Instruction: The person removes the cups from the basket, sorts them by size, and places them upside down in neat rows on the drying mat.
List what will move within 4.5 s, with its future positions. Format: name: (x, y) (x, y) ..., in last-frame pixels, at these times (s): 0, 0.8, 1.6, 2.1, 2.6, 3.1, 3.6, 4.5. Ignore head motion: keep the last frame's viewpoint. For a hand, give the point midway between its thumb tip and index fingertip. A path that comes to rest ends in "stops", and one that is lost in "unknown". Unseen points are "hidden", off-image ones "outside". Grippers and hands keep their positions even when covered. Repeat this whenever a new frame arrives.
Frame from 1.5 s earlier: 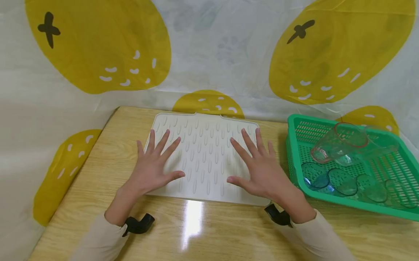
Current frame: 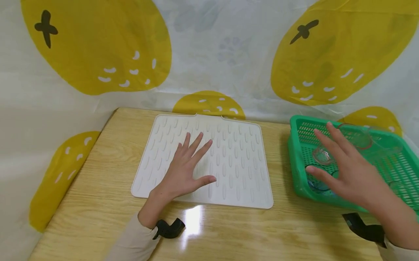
pink transparent cup: (342, 144) (342, 144) (340, 144) (336, 146) (342, 139) (334, 135) (332, 136) (307, 149)
left hand: (217, 159) (232, 159) (246, 158) unknown
right hand: (318, 152) (340, 145) (348, 148) (353, 137) (371, 127) (371, 124) (372, 127) (345, 148)

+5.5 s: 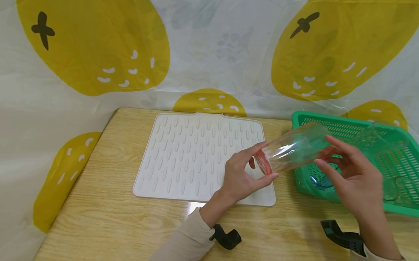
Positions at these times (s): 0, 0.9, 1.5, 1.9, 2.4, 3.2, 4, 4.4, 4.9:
pink transparent cup: (293, 149) (283, 153) (275, 152) (269, 154) (261, 152) (260, 143) (251, 130) (242, 123) (222, 121)
left hand: (276, 159) (270, 160) (264, 159) (258, 159) (250, 156) (218, 150) (161, 150) (151, 155) (152, 162)
right hand: (329, 152) (304, 162) (294, 158) (287, 159) (275, 158) (271, 150) (257, 138) (248, 132) (228, 129)

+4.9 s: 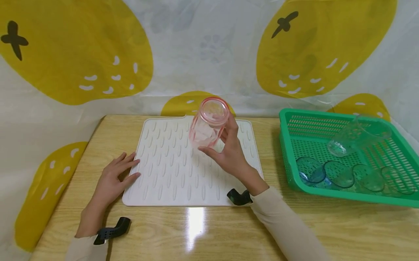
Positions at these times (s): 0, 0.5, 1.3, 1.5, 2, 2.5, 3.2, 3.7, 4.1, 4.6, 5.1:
pink transparent cup: (209, 123) (191, 118) (170, 116) (168, 118) (164, 116) (165, 118) stops
right hand: (215, 131) (199, 124) (176, 121) (174, 122) (170, 120) (171, 120) (171, 122) (172, 123) (173, 122) (177, 120) (184, 114)

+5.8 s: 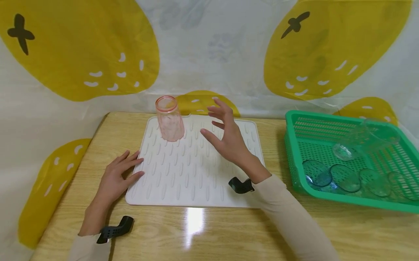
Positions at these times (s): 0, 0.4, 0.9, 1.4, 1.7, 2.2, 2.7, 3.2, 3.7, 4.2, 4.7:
right hand: (212, 116) (226, 121) (250, 123) (283, 117) (296, 121) (327, 117) (354, 114) (359, 117) (358, 121) (356, 120) (365, 120)

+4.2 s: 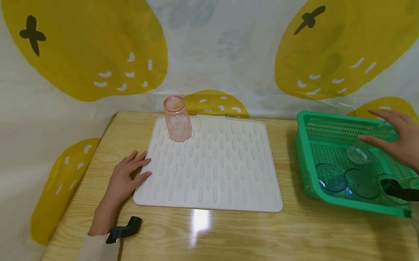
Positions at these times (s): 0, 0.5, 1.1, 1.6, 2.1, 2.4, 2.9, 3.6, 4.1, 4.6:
clear colorless cup: (371, 141) (371, 141) (371, 141) (374, 145) (379, 146) (381, 143) (385, 140) (381, 137) (353, 137) (319, 140)
right hand: (375, 121) (385, 122) (384, 125) (381, 125) (388, 128) (394, 129) (404, 130) (409, 131) (382, 135) (344, 145)

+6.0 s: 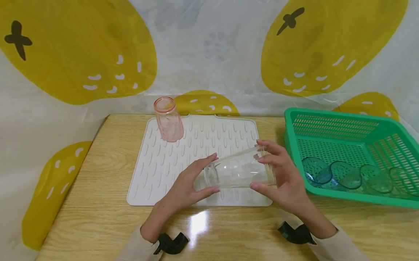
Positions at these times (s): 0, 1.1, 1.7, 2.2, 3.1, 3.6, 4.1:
clear colorless cup: (239, 171) (235, 174) (233, 174) (232, 172) (238, 141) (241, 122) (233, 117)
left hand: (221, 173) (214, 176) (213, 174) (215, 172) (170, 161) (149, 160) (151, 165)
right hand: (260, 173) (241, 181) (232, 183) (232, 177) (245, 146) (248, 127) (242, 119)

